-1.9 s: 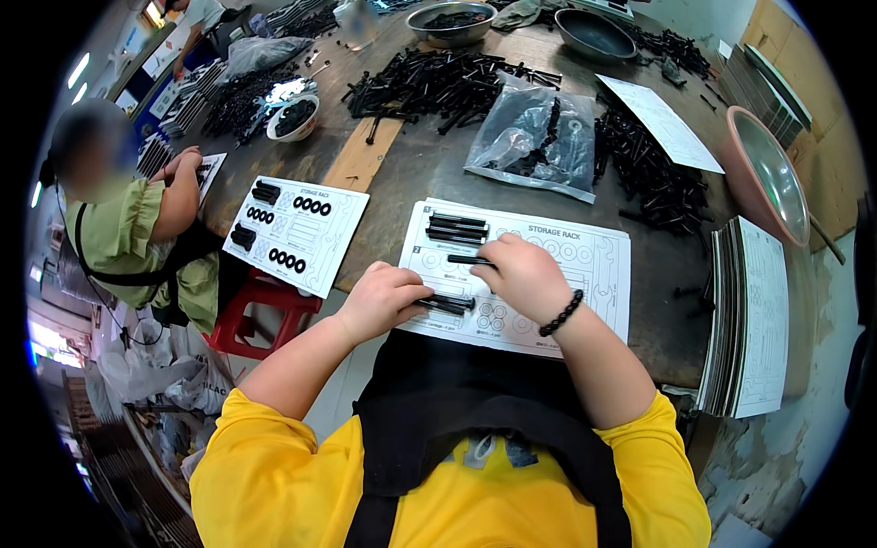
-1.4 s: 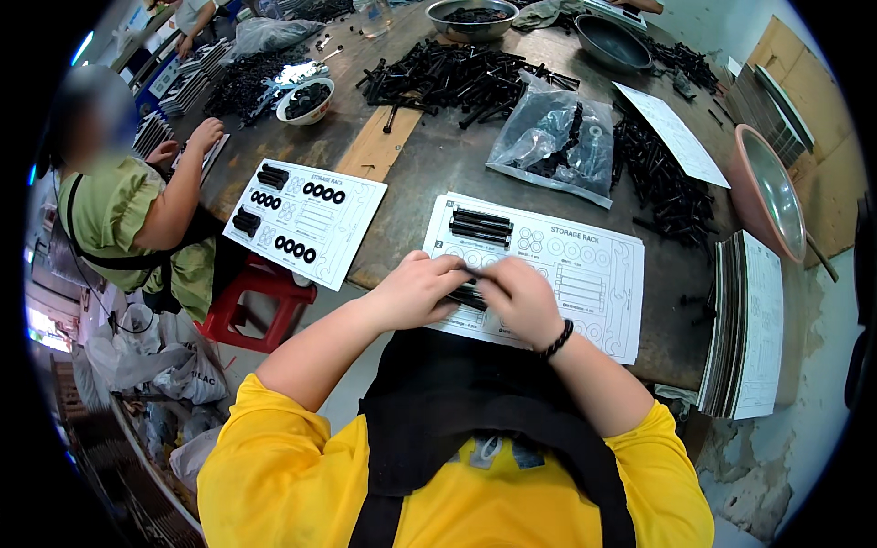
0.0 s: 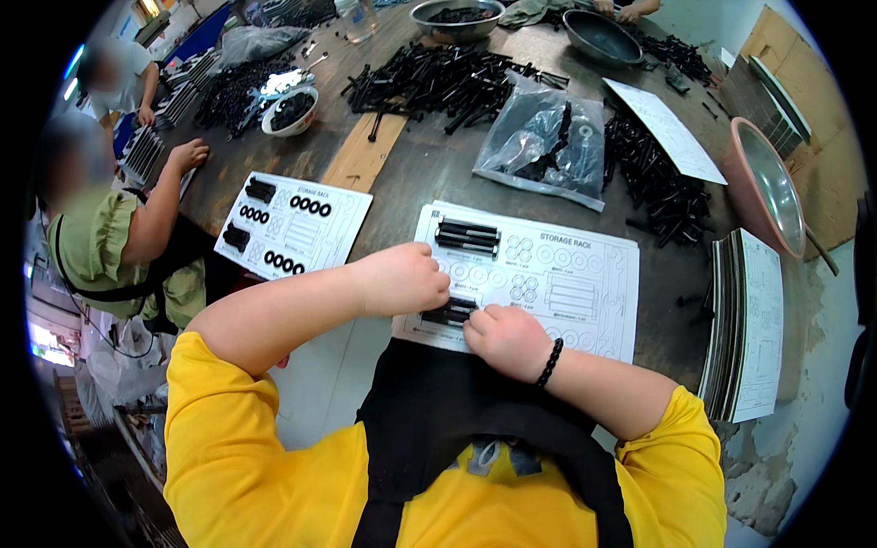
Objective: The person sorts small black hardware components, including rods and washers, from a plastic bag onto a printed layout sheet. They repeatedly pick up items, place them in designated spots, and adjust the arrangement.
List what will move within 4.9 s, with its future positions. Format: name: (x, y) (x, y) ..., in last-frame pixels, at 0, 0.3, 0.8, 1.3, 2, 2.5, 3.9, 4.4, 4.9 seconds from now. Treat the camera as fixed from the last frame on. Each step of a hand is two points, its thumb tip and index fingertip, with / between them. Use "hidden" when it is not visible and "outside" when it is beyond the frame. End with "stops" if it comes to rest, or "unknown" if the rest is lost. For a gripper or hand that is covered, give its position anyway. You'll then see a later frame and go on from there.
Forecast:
black washer: hidden hidden hidden hidden hidden (496, 146) (460, 271) stops
left hand: (419, 298)/(422, 296) (428, 295)/(423, 291) (420, 287)/(416, 285) (508, 196)/(509, 191) (512, 182)/(511, 167) (494, 154)/(493, 145) (415, 279)/(438, 273) (417, 267)/(440, 261) (527, 178)/(536, 177)
right hand: (479, 343)/(480, 339) (479, 341)/(480, 337) (474, 341)/(476, 339) (546, 207)/(542, 205) (527, 171)/(536, 166) (528, 174)/(534, 170) (518, 294)/(503, 286) (526, 283)/(511, 272) (559, 165)/(557, 160)

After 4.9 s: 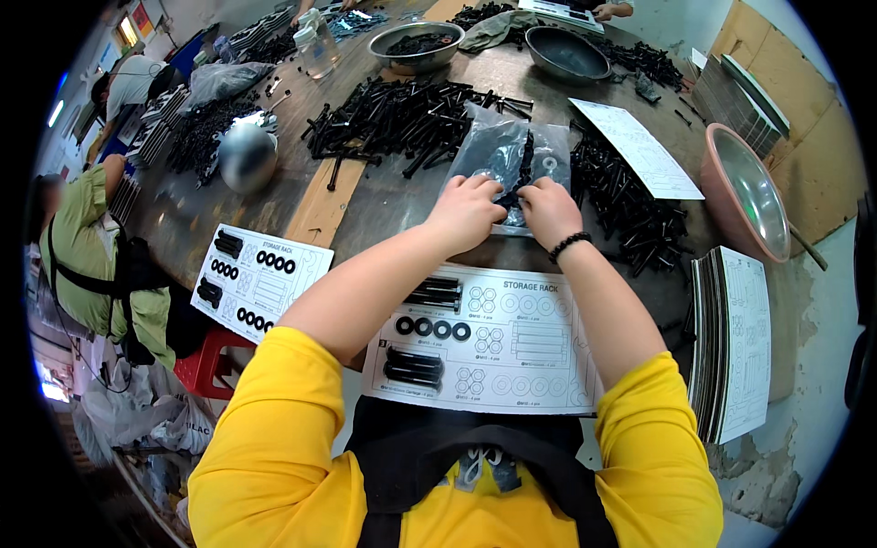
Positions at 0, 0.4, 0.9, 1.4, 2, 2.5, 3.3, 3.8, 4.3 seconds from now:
black washer: hidden hidden hidden hidden (517, 271) (527, 302) (543, 304) (524, 305) (528, 305)
black washer: hidden hidden hidden hidden (533, 182) (546, 305) (559, 307) (552, 306) (545, 305)
left hand: (490, 221)/(500, 218) (474, 189)/(473, 156) (494, 186)/(495, 175) (493, 173)/(493, 163) (506, 279)/(512, 267) (525, 317)/(508, 299) (516, 309)/(537, 305) (478, 305)/(499, 300) (488, 279)/(504, 272)
right hand: (524, 202)/(522, 197) (517, 196)/(521, 190) (515, 197)/(519, 193) (522, 180)/(523, 172) (530, 186)/(530, 179) (549, 314)/(551, 300) (581, 316)/(562, 308) (546, 320)/(525, 311) (556, 303)/(545, 296)

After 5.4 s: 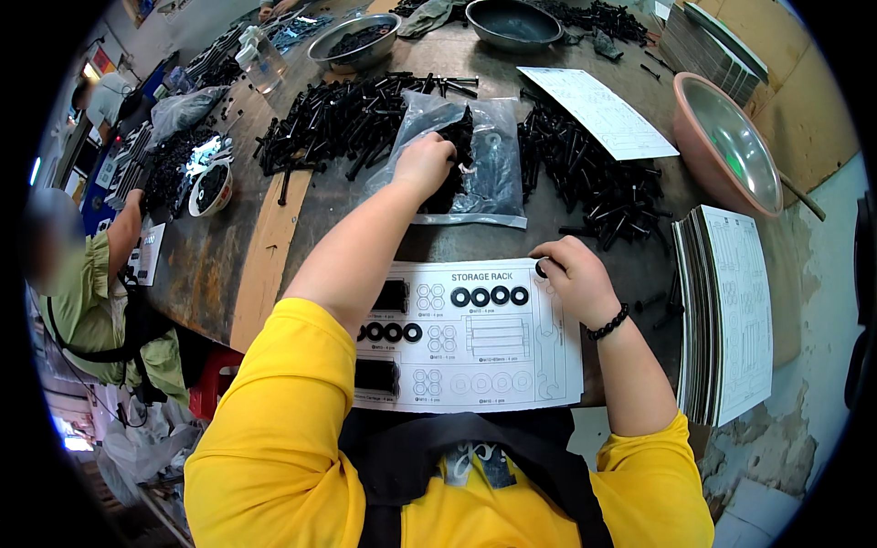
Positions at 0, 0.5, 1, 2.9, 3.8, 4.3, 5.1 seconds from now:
printed layout sheet: (455, 337) (455, 337) (455, 337) (455, 337) (455, 337) (453, 335) (384, 332)
black washer: hidden hidden (456, 179) (484, 351) (475, 356) stops
black washer: (543, 267) (528, 281) (548, 315) (504, 353) (494, 357) stops
left hand: (447, 162)/(451, 158) (449, 185)/(451, 176) (456, 198)/(449, 186) (466, 387)/(478, 378) (434, 395)/(459, 384) (332, 382)/(319, 352) (294, 375)/(294, 353)
right hand: (543, 262)/(537, 254) (525, 288)/(520, 280) (552, 319)/(548, 309) (519, 386)/(508, 379) (541, 386)/(527, 380) (575, 280)/(573, 258) (519, 279)/(517, 256)

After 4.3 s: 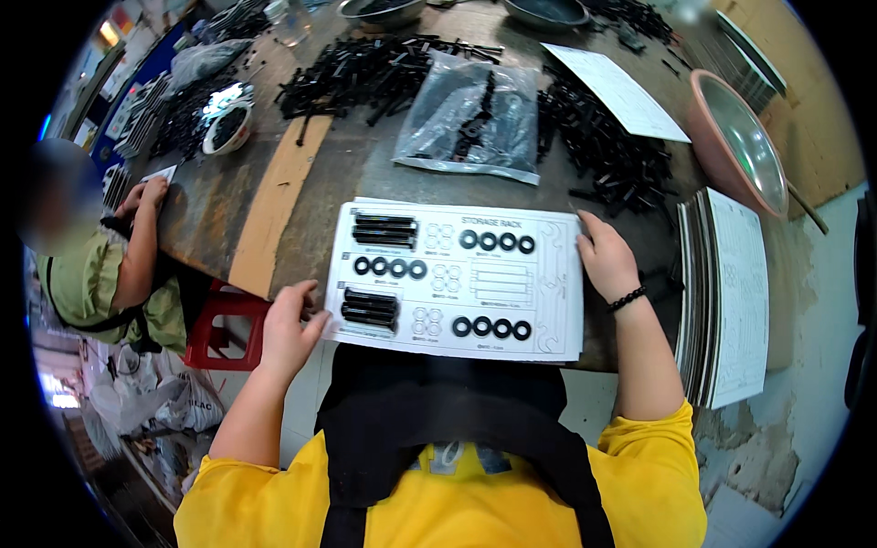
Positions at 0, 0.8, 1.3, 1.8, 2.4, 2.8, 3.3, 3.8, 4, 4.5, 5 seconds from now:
printed layout sheet: (456, 279) (385, 273) (265, 255) (234, 245) stops
bunch of long black bolts: hidden hidden hidden hidden hidden (322, 112) (342, 106) (360, 150) (396, 225) (411, 225) (353, 230)
left hand: (329, 320)/(320, 287) (290, 315)/(292, 293) (207, 285)/(208, 271) (178, 261)/(167, 258) (310, 122)/(305, 110) (314, 133)/(313, 115) (346, 107)/(338, 102) (364, 170)/(359, 164) (386, 237)/(389, 225) (394, 233)/(403, 208) (363, 226)/(375, 213)
right hand: (580, 240)/(580, 219) (526, 231)/(526, 211) (336, 205)/(348, 191) (328, 221)/(328, 203) (443, 224)/(441, 219) (437, 225)/(435, 218) (437, 225)/(433, 220) (427, 222)/(437, 187) (418, 240)/(413, 192) (458, 229)/(452, 216) (367, 226)/(370, 222)

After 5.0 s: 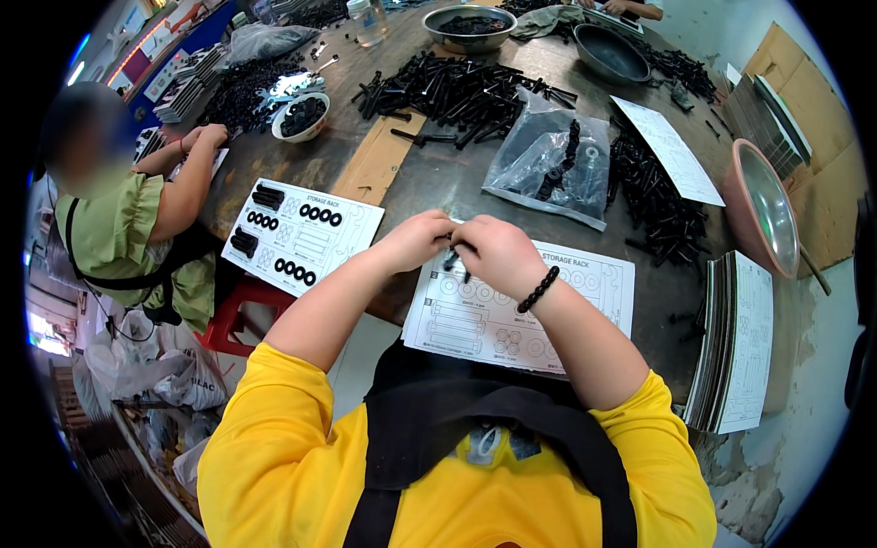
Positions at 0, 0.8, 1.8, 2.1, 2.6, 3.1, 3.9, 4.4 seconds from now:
bunch of long black bolts: (454, 249) (480, 255) hidden hidden (482, 255) stops
black bolts, third bunch: hidden hidden hidden hidden (656, 238) (555, 274) (459, 312) (447, 317)
black bolts, fourth bunch: hidden (690, 321) (690, 321) (693, 315) (687, 312) (690, 296) (462, 326) (447, 329)
left hand: (447, 244)/(460, 233) (460, 272)/(476, 241) (530, 249)/(535, 224) (625, 251)/(631, 228) (638, 236)/(640, 233) (531, 278)/(547, 271) (440, 327)/(451, 297) (437, 333)/(453, 303)
right hand: (467, 247)/(467, 244) (525, 239)/(514, 225) (683, 324)/(686, 309) (685, 324)/(684, 319) (669, 318)/(678, 315) (670, 302)/(674, 296) (459, 344)/(475, 334) (460, 346)/(457, 340)

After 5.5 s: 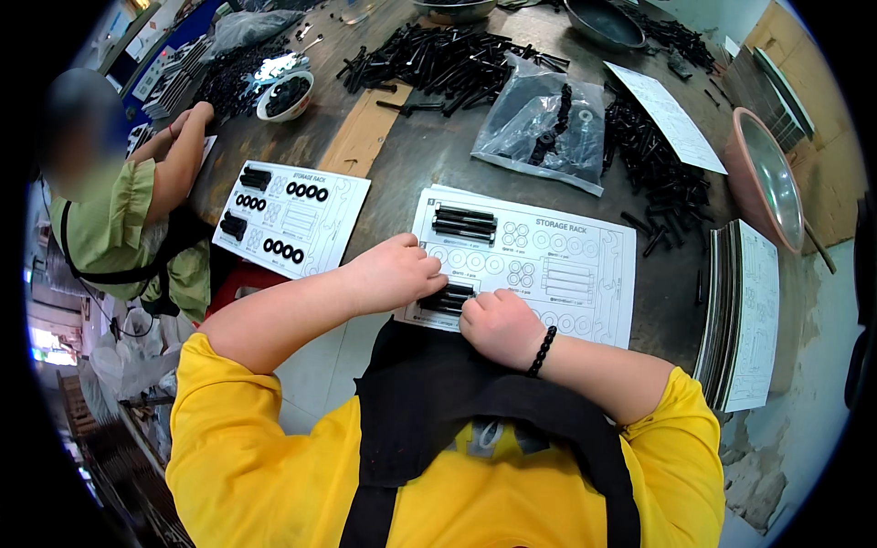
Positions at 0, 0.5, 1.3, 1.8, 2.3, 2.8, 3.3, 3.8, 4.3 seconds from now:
black washer: hidden hidden hidden hidden (537, 131) (552, 240) stops
left hand: (416, 290)/(430, 282) (421, 282)/(411, 284) (529, 154)/(532, 153) (537, 150)/(540, 132) (542, 142)/(535, 133) (539, 244)/(547, 229) (526, 245)/(545, 243) (515, 242)/(532, 238) (520, 148)/(530, 141)
right hand: (474, 328)/(480, 329) (474, 326)/(477, 326) (561, 144)/(553, 139) (551, 141)/(558, 139) (579, 165)/(579, 169) (578, 249)/(590, 249) (588, 258)/(578, 250) (599, 256)/(589, 250) (550, 166)/(545, 158)

